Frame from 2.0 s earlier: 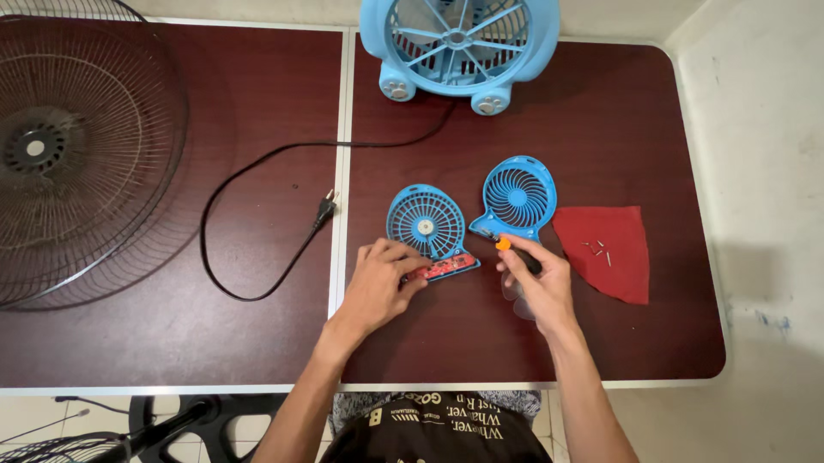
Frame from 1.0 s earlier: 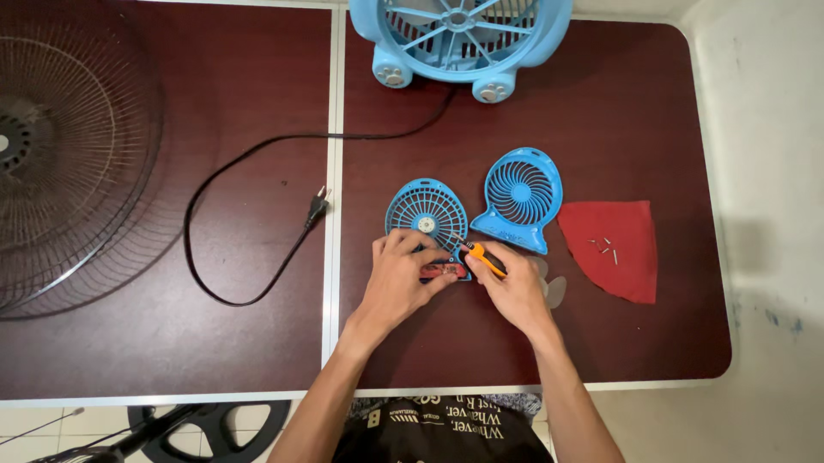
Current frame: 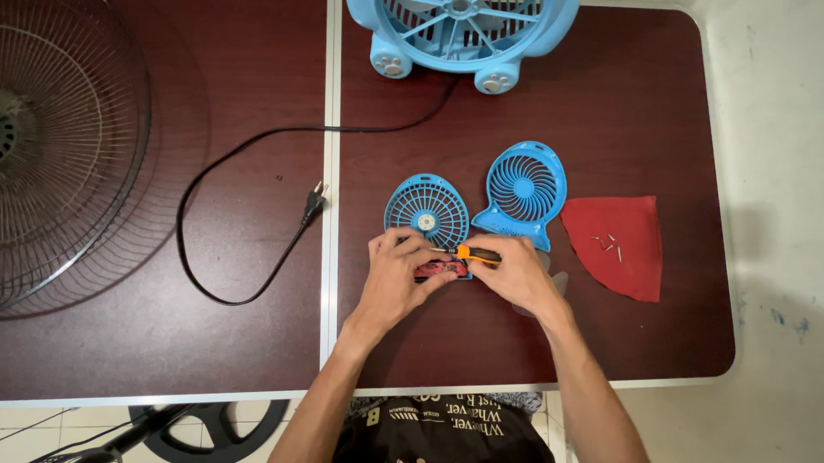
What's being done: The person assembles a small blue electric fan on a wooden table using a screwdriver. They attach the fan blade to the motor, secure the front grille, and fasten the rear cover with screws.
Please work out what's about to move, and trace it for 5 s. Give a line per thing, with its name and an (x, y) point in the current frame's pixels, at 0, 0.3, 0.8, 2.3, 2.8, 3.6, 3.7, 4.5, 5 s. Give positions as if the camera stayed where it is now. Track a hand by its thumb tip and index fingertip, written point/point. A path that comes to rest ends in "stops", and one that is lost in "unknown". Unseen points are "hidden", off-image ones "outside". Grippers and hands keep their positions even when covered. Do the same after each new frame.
orange and black screwdriver: (470, 253) (466, 251) (477, 251) (577, 253) (593, 257) (595, 272) (593, 271) (516, 236) (493, 212)
translucent fan blade: (555, 283) (555, 283) (555, 283) (555, 283) (555, 283) (568, 295) (566, 295) (455, 262) (430, 224)
left hand: (454, 279)/(444, 257) (454, 277)/(443, 257) (454, 276)/(446, 259) (405, 289)/(393, 258) (411, 285)/(397, 249) (514, 293)/(509, 284) (513, 293)/(510, 285) (418, 255)/(417, 245) (405, 226)/(402, 217)
right hand: (473, 260)/(466, 242) (471, 256)/(464, 242) (478, 258)/(474, 243) (561, 259)/(563, 268) (574, 263)/(574, 272) (572, 280)/(595, 287) (570, 280)/(593, 289) (485, 250)/(505, 252) (469, 224)/(488, 227)

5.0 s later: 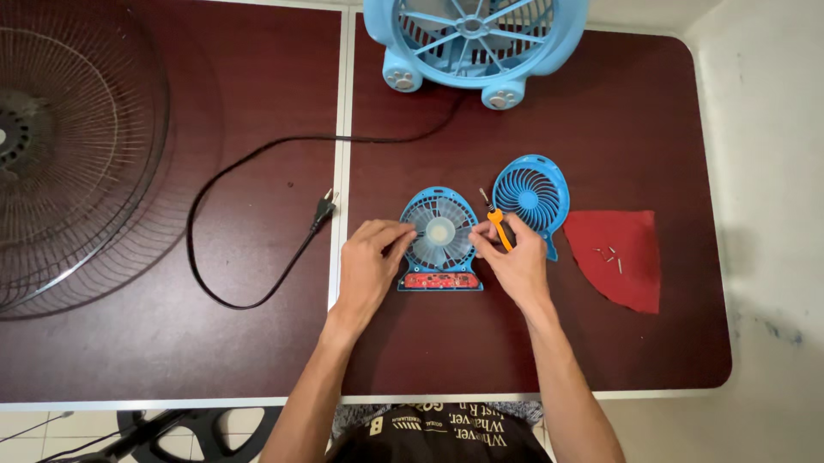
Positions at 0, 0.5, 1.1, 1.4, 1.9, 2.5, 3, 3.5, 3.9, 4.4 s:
orange and black screwdriver: (497, 223) (491, 222) (486, 224) (473, 220) (468, 216) (465, 212) (465, 212) (480, 212) (481, 229) (487, 228)
left hand: (412, 235)/(409, 225) (412, 237)/(410, 226) (414, 236)/(412, 223) (431, 228)/(412, 202) (436, 229)/(412, 202) (435, 227)/(416, 212) (436, 228)/(410, 208) (423, 226)/(407, 207) (409, 248)/(400, 226) (412, 252)/(399, 227)
right hand: (474, 234)/(493, 237) (472, 235)/(488, 237) (467, 237)/(480, 228) (455, 231)/(475, 225) (448, 229)/(465, 225) (442, 228)/(465, 225) (441, 231)/(469, 230) (461, 223)/(479, 228) (467, 240)/(483, 247) (472, 236)/(483, 244)

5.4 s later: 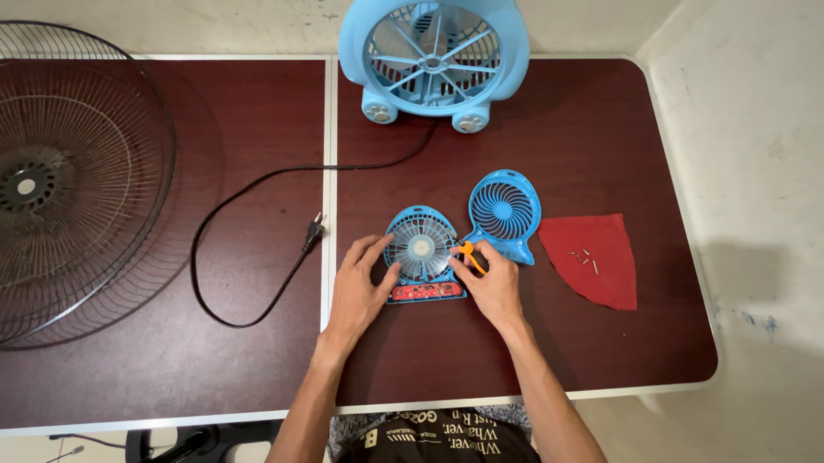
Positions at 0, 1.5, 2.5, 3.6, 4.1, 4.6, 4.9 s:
orange and black screwdriver: (469, 253) (547, 249) (557, 265) (499, 291) (501, 273) (499, 290) (491, 291)
blue spiral front grille: (503, 213) (510, 211) (496, 227) (422, 240) (428, 235) (426, 251) (424, 252)
left hand: (397, 265)/(388, 235) (478, 253)/(480, 225) (481, 288)/(467, 253) (448, 295)/(432, 250) (413, 293)/(402, 275) (403, 310)/(396, 289) (397, 310)/(394, 287)
right hand: (452, 261)/(469, 265) (518, 263)/(540, 248) (512, 279)/(528, 260) (450, 289)/(484, 288) (455, 290)/(484, 280) (458, 299)/(492, 298) (452, 301)/(477, 294)

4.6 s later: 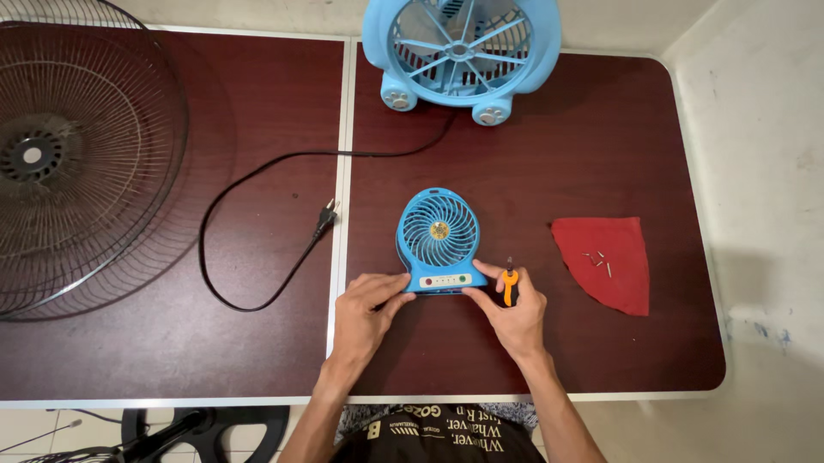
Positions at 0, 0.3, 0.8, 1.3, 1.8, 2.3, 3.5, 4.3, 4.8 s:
orange and black screwdriver: (510, 282) (502, 282) (502, 285) (498, 286) (494, 285) (489, 283) (495, 210) stops
left hand: (413, 296)/(407, 275) (406, 296)/(404, 274) (405, 297)/(404, 276) (406, 300)/(403, 278) (404, 297)/(400, 278) (403, 296)/(397, 277) (406, 223)/(396, 215) (429, 234)/(412, 212) (433, 240)/(410, 217)
right hand: (468, 288)/(502, 289) (462, 290)/(488, 284) (462, 292)/(489, 289) (459, 294)/(478, 273) (459, 295)/(484, 285) (458, 294)/(481, 278) (464, 228)/(487, 230) (456, 238)/(478, 228) (452, 240)/(478, 229)

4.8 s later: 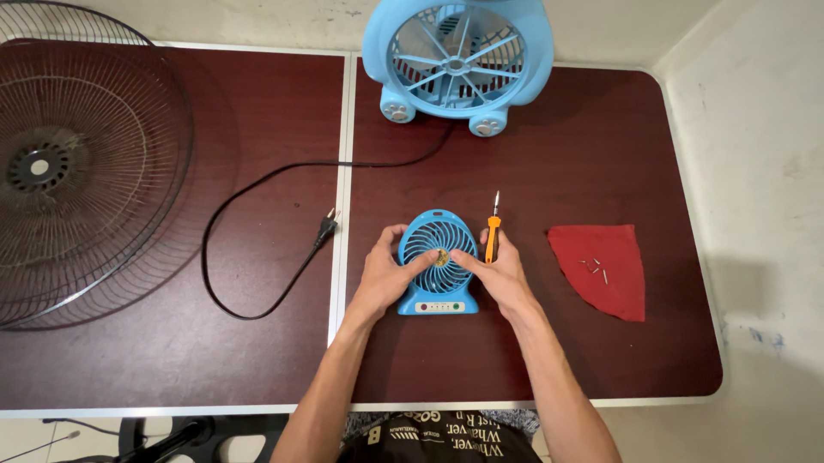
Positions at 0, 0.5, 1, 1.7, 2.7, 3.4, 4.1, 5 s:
orange and black screwdriver: (493, 229) (490, 212) (498, 201) (489, 229) (497, 242) (500, 242) (517, 250) (637, 277)
blue rear fan housing with motor and circuit board: (438, 264) (436, 267) (440, 263) (413, 248) (443, 261) stops
left hand: (435, 252)/(413, 230) (423, 220)/(427, 218) (428, 238)/(422, 228) (423, 262)/(397, 231) (411, 255)/(408, 240) (415, 253)/(406, 238) (421, 245)/(408, 231) (591, 268)/(594, 261)
right hand: (454, 253)/(479, 243) (459, 228)/(476, 228) (464, 216)/(484, 214) (461, 242)/(475, 246) (474, 258)/(470, 251) (466, 260)/(488, 252) (504, 253)/(508, 270) (633, 282)/(642, 275)

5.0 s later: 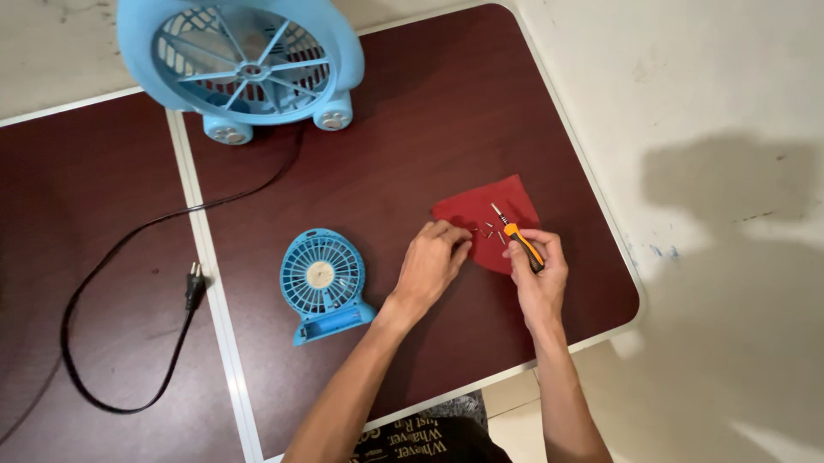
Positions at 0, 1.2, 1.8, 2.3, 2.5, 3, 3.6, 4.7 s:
orange and black screwdriver: (516, 237) (472, 266) (386, 292) (372, 299) (370, 296) (377, 292) (391, 281) (418, 268)
small metal screw: (475, 231) (414, 272) (316, 316) (307, 318) (306, 316) (325, 304) (354, 284) (378, 267)
left hand: (467, 245)/(468, 235) (398, 265)/(405, 267) (309, 314)/(320, 314) (303, 320)/(306, 315) (301, 318)/(302, 309) (309, 314)/(305, 300) (307, 322)/(282, 301) (259, 292)/(253, 271)
right hand: (513, 243)/(521, 233) (488, 261)/(475, 256) (393, 284)/(384, 281) (371, 297)/(368, 292) (369, 296)/(365, 290) (386, 289)/(374, 284) (404, 277)/(390, 273) (432, 265)/(419, 261)

